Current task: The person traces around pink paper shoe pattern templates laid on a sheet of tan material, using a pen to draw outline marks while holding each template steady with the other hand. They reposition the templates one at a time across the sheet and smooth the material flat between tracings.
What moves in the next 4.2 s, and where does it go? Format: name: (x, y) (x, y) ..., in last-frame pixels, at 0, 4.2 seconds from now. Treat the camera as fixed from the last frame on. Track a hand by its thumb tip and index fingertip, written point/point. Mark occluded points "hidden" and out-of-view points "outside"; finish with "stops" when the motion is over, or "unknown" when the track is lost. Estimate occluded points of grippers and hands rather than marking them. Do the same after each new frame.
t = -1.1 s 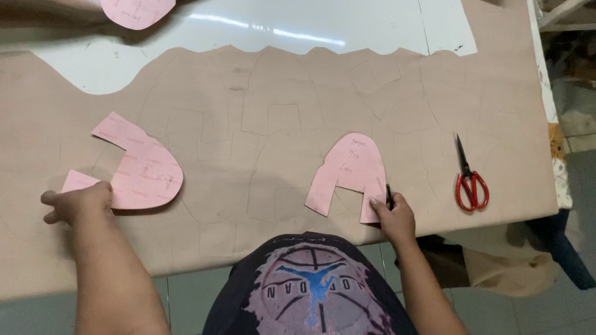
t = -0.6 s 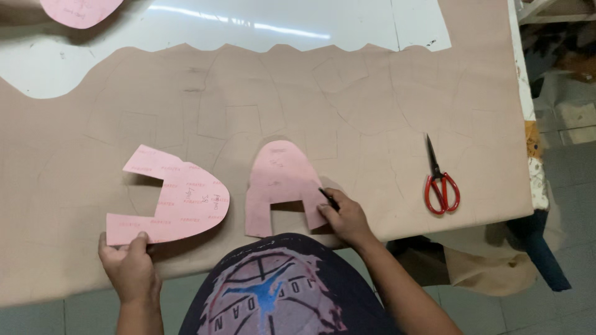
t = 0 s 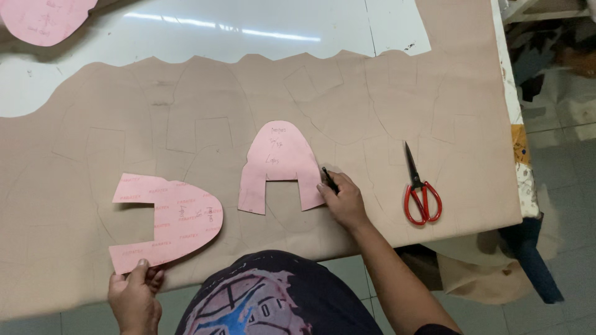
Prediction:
pink shoe template with red print: (184, 219) (155, 246)
plain pink shoe template with handwriting: (280, 156) (208, 208)
black pen: (331, 181) (422, 150)
left hand: (140, 253)/(136, 256) (106, 271)/(116, 271)
right hand: (318, 182)/(320, 169) (396, 146)/(398, 142)

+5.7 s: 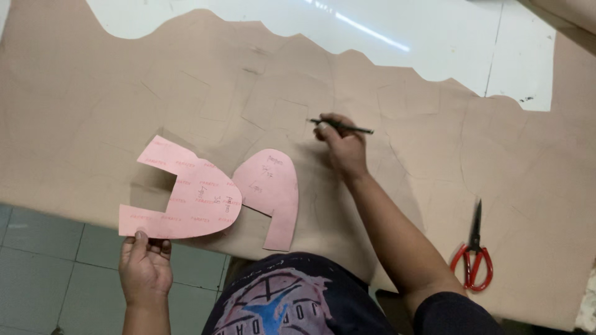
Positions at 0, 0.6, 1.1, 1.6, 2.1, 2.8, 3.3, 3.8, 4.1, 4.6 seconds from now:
pink shoe template with red print: (202, 198) (149, 217) (155, 201) (155, 201) (160, 203) (37, 175) (33, 171) (135, 182) (192, 208) (205, 231)
black pen: (341, 127) (343, 55) (309, 90) (265, 53) (267, 41) (137, 135) (149, 154) (188, 192) (221, 227) (235, 258)
left hand: (136, 226)/(142, 221) (68, 241)/(74, 231) (75, 222)/(83, 219) (91, 216)/(92, 215) (95, 217)/(98, 217) outside outside (77, 157)/(85, 152) (97, 155)/(106, 148) (121, 181)/(132, 166)
right hand: (317, 116)/(315, 107) (326, 35)/(328, 31) (289, 88)/(291, 81) (243, 41)/(246, 35) (244, 30)/(245, 28) (122, 137)/(121, 131) (135, 156)/(131, 162) (177, 198)/(183, 190) (205, 224)/(210, 225) (220, 255)/(220, 255)

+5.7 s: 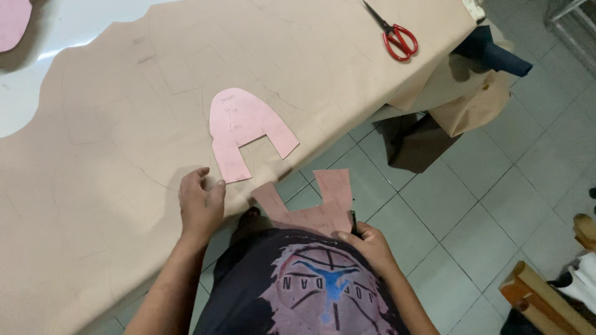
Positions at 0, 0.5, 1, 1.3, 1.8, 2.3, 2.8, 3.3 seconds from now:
pink shoe template with red print: (315, 221) (354, 186) (385, 125) (368, 86) (291, 30) (276, 29) stops
black pen: (355, 224) (398, 188) (430, 116) (408, 71) (401, 53) (395, 99) stops
left hand: (222, 182)/(206, 167) (239, 143)/(203, 119) (245, 136)/(207, 112) (332, 101)/(312, 72) (273, 82)/(261, 75) (269, 73)/(252, 70) (266, 69)/(249, 66) (269, 68)/(251, 61)
right hand: (341, 234)/(340, 230) (383, 194)/(382, 193) (414, 123)/(412, 119) (405, 75)/(396, 67) (395, 59)/(390, 52) (393, 106)/(392, 101) stops

